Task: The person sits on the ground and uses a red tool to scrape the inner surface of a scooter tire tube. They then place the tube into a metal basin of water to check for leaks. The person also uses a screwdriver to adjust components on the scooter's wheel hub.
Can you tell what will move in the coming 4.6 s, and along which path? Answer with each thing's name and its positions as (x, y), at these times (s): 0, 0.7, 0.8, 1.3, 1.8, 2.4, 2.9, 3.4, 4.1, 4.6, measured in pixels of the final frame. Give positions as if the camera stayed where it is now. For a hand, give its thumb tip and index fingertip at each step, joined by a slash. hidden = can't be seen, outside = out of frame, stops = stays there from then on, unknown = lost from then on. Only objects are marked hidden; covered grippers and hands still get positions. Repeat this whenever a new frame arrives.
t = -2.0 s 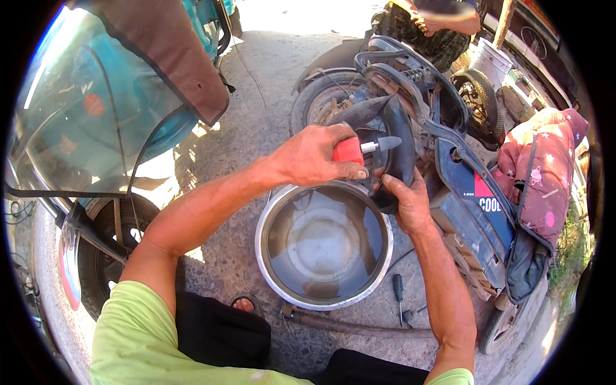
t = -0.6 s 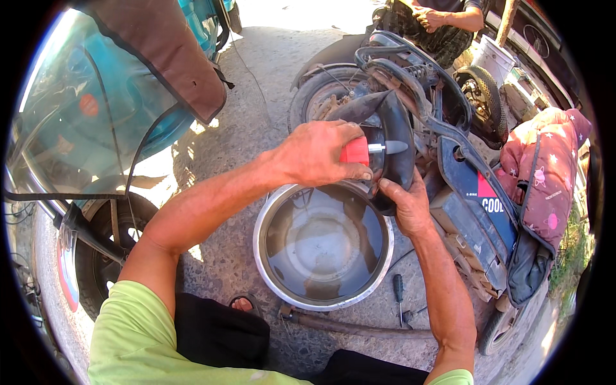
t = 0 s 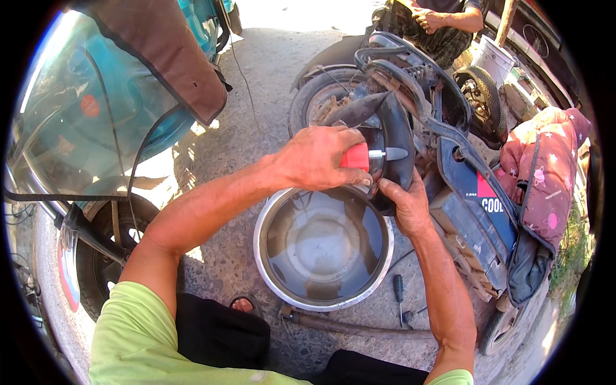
black rubber inner tube: (398, 133) (397, 132) (397, 134) (397, 131) (395, 130) (386, 130) stops
left hand: (361, 183)/(355, 145) (363, 179)/(356, 142) (363, 182)/(358, 145) (365, 177)/(358, 138) (358, 181)/(352, 140) (353, 173)/(338, 138) (348, 178)/(343, 138) (350, 179)/(344, 137) (351, 181)/(344, 140) (349, 186)/(345, 145)
right hand: (381, 180)/(384, 163) (380, 181)/(384, 164) (381, 182)/(384, 165) (380, 181)/(383, 163) (378, 179)/(383, 160) (368, 180)/(379, 157) stops

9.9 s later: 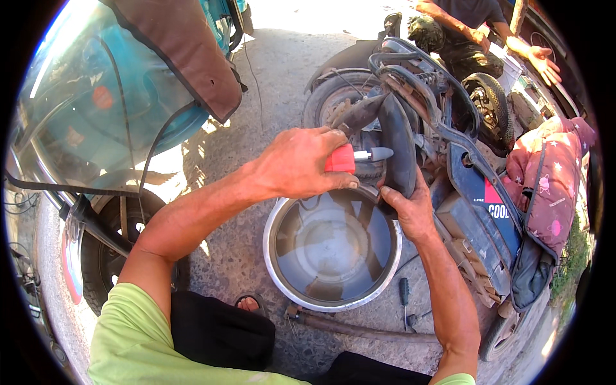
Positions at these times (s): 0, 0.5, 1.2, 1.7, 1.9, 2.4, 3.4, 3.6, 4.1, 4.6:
red rotary grinding tool: (341, 160) (346, 161) (353, 157) (338, 161) (340, 162) (346, 161) (344, 163) (347, 163) (350, 163) (341, 164)
left hand: (348, 187)/(339, 149) (354, 188)/(343, 148) (362, 186)/(352, 146) (347, 188)/(335, 150) (347, 189)/(338, 149) (353, 188)/(343, 150) (351, 191)/(340, 152) (355, 191)/(342, 153) (359, 190)/(340, 157) (349, 190)/(338, 150)

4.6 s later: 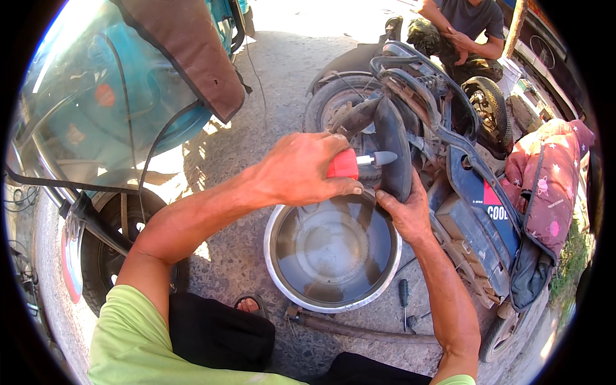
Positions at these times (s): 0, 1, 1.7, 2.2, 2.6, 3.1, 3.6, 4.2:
red rotary grinding tool: (344, 165) (348, 164) (344, 166) (349, 165) (353, 164) (353, 166) stops
left hand: (351, 190)/(340, 151) (356, 191)/(342, 153) (351, 191)/(340, 151) (359, 190)/(347, 155) (360, 190)/(352, 153) (359, 191)/(354, 154) stops
right hand: (378, 194)/(389, 163) (374, 196)/(390, 161) (380, 194)/(390, 164) (392, 191)/(393, 170) stops

